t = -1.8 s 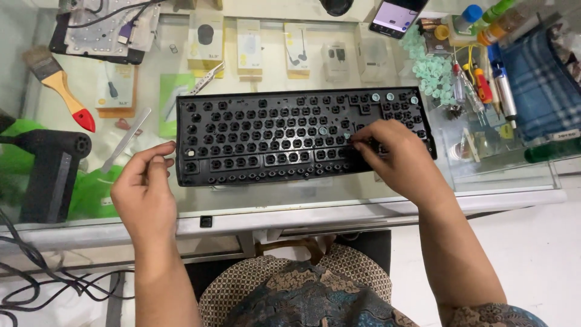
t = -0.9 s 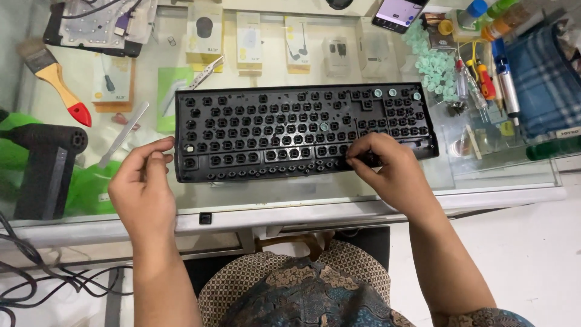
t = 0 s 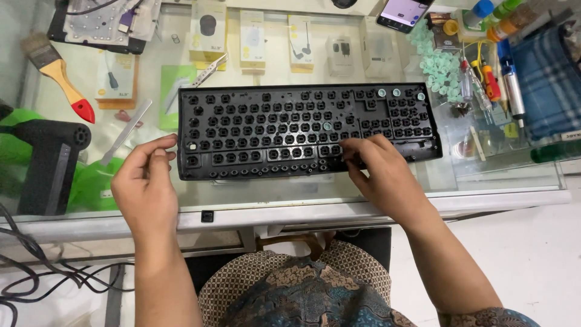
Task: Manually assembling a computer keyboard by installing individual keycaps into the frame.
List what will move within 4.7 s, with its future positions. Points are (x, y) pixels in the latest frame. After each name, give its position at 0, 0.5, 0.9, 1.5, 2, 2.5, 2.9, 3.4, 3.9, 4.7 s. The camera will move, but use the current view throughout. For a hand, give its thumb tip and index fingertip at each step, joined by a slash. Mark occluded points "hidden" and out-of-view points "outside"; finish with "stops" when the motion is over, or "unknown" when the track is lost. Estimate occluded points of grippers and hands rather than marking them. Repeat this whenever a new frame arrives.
mint green rubber dome: hidden hidden hidden hidden hidden hidden (410, 146) (396, 157) stops
right hand: (353, 162)/(342, 143) (352, 157)/(338, 148) (353, 161)/(338, 152) (361, 156)/(355, 125) (437, 71)/(435, 67) (438, 63)/(438, 65) (419, 141)/(415, 145) (401, 155)/(398, 159) (429, 120)/(430, 129) (440, 109)/(437, 107)

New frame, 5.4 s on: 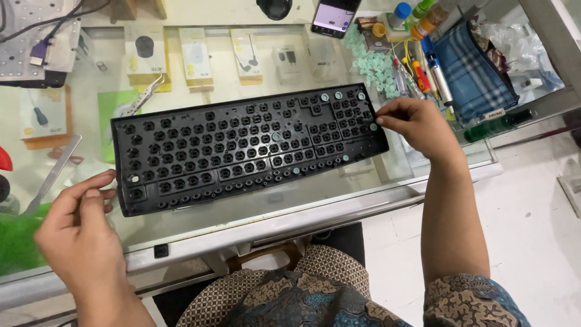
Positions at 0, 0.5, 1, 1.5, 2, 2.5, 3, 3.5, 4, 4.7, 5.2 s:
mint green rubber dome: hidden hidden hidden hidden hidden (373, 105) (358, 108) stops
mint green rubber dome: hidden hidden hidden hidden hidden hidden hidden hidden hidden (386, 65) (344, 156)
right hand: (380, 118)/(377, 117) (377, 89)/(379, 85) (373, 113)/(371, 109) (373, 120)/(371, 112) (374, 86)/(376, 82) (372, 104)/(379, 101) (361, 114)/(362, 113) (386, 75)/(385, 73) (374, 71)/(375, 69) (393, 63)/(392, 60) (351, 156)/(345, 157)

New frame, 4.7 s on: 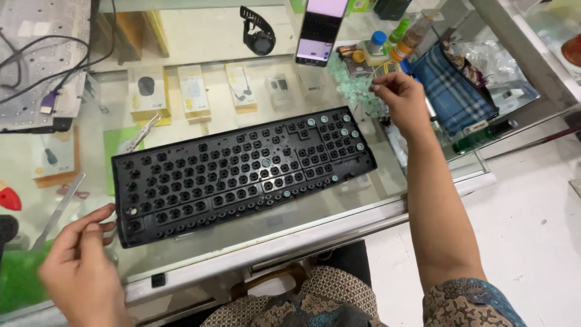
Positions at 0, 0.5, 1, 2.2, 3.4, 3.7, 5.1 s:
mint green rubber dome: (371, 88) (335, 177) (330, 181) stops
right hand: (375, 86)/(374, 84) (341, 177)/(335, 178) (333, 180)/(330, 180) (352, 101)/(357, 100) (326, 173)/(327, 171) (327, 175)/(325, 173) (357, 131)/(353, 128)

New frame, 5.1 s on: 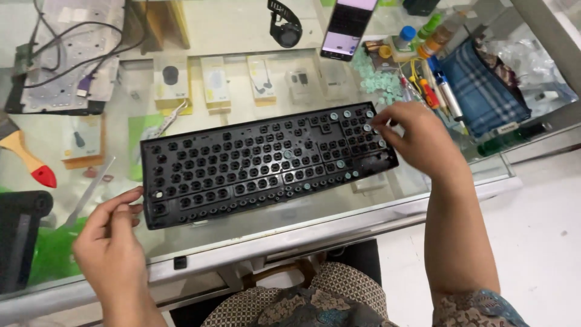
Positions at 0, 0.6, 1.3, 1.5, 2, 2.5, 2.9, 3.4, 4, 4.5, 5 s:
mint green rubber dome: hidden hidden (368, 140) (361, 148) (357, 149) stops
mint green rubber dome: hidden hidden hidden hidden hidden hidden hidden (370, 109) (365, 146) stops
right hand: (379, 128)/(375, 125) (368, 87)/(370, 84) (369, 137)/(369, 134) (362, 151)/(363, 148) (361, 153)/(360, 150) (360, 152)/(362, 149) (375, 93)/(373, 92) (369, 113)/(370, 111) (367, 152)/(366, 145) (379, 94)/(378, 89) (386, 110)/(384, 112)

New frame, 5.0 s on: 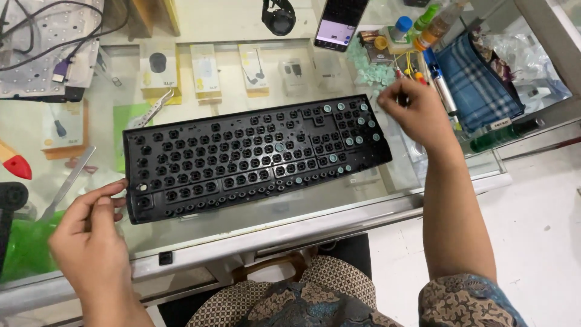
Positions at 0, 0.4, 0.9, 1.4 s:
mint green rubber dome: (379, 99) (349, 168) (335, 171) (334, 171)
right hand: (381, 102)/(380, 104) (352, 168)/(349, 168) (338, 170)/(336, 170) (336, 170)/(343, 171)

